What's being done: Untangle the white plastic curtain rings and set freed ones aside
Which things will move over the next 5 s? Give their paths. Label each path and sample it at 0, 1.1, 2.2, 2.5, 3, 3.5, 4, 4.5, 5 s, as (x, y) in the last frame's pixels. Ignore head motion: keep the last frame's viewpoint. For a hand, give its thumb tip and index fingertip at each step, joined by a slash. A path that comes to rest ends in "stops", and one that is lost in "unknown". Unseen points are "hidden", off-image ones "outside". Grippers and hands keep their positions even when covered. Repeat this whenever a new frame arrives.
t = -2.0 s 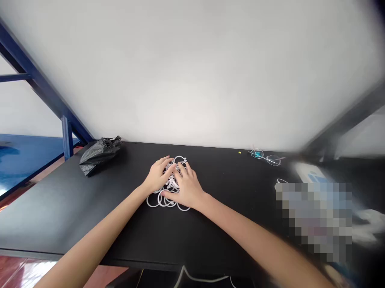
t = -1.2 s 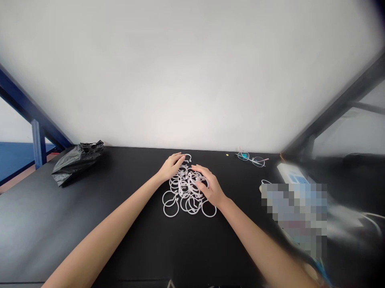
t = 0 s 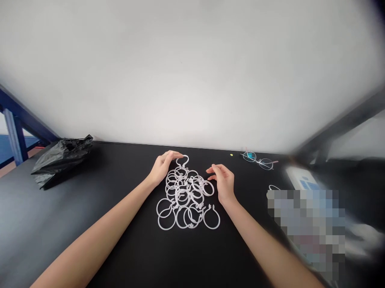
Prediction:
white plastic curtain ring: (167, 219) (167, 219) (169, 208) (176, 210) (175, 200) (170, 197) (168, 198) (155, 183) (144, 183)
left hand: (174, 151)/(185, 158) (177, 152)/(185, 163) (171, 197)/(170, 200) (181, 199)/(180, 202) (183, 212)/(186, 195) (177, 205)/(182, 192) (177, 206)/(180, 193) (162, 187)/(161, 174) (151, 183)/(147, 174)
right hand: (212, 165)/(210, 171) (213, 165)/(211, 171) (214, 169)/(211, 172) (185, 202)/(178, 196) (187, 199)/(187, 197) (186, 201)/(184, 197) (186, 202)/(182, 199) (195, 195)/(190, 189) (196, 195)/(188, 193)

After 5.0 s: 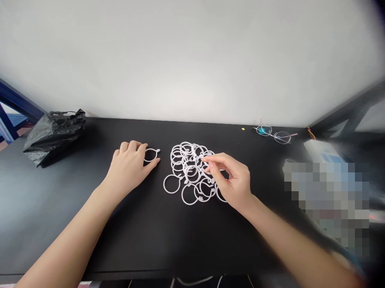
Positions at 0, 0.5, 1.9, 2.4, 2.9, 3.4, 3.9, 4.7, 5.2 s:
white plastic curtain ring: (172, 184) (171, 185) (187, 176) (186, 168) (185, 168) (185, 174) (184, 177) (144, 161) (139, 162)
left hand: (158, 156)/(152, 148) (181, 203)/(184, 183) (194, 192)/(193, 169) (188, 176)/(191, 161) (188, 174)/(192, 166) (190, 179)/(189, 172) (190, 183)/(192, 173) (154, 156)/(153, 148) (176, 166)/(177, 161)
right hand: (212, 165)/(203, 162) (212, 164)/(204, 164) (199, 177)/(197, 175) (200, 174)/(197, 170) (200, 172)/(198, 173) (199, 174)/(197, 170) (197, 175)/(193, 172) (201, 173)/(198, 168) (201, 173)/(198, 166)

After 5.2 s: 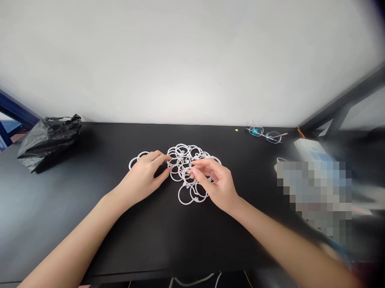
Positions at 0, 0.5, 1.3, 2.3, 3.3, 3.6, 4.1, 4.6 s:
white plastic curtain ring: hidden (174, 170) (177, 169) (175, 182) (170, 182) (171, 182) (174, 180) (178, 177)
left hand: (171, 167)/(173, 162) (173, 169)/(178, 163) (179, 171)/(175, 171) (181, 170)/(179, 179) (181, 180)/(177, 181) (182, 180)/(177, 182) (186, 186)/(184, 177) (182, 181)/(186, 166)
right hand: (195, 172)/(191, 166) (193, 174)/(190, 168) (193, 174)/(189, 171) (184, 195)/(183, 175) (186, 185)/(182, 182) (187, 184)/(184, 185) (188, 181)/(185, 180) (191, 174)/(188, 173)

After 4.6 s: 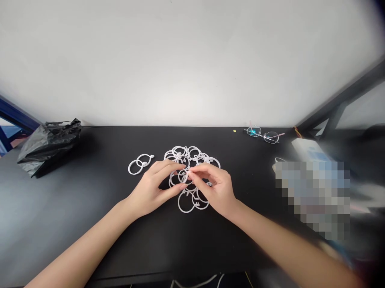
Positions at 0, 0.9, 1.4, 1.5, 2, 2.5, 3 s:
white plastic curtain ring: (178, 179) (162, 167) stops
left hand: (183, 183)/(186, 168) (171, 168)/(164, 163) (170, 167)/(167, 159) (170, 167)/(167, 160) (171, 167)/(168, 159) stops
right hand: (191, 175)/(188, 174) (189, 180)/(183, 182) (189, 182)/(183, 184) (188, 183)/(182, 185) (186, 186)/(182, 191) (187, 188)/(181, 193) (186, 190)/(181, 195)

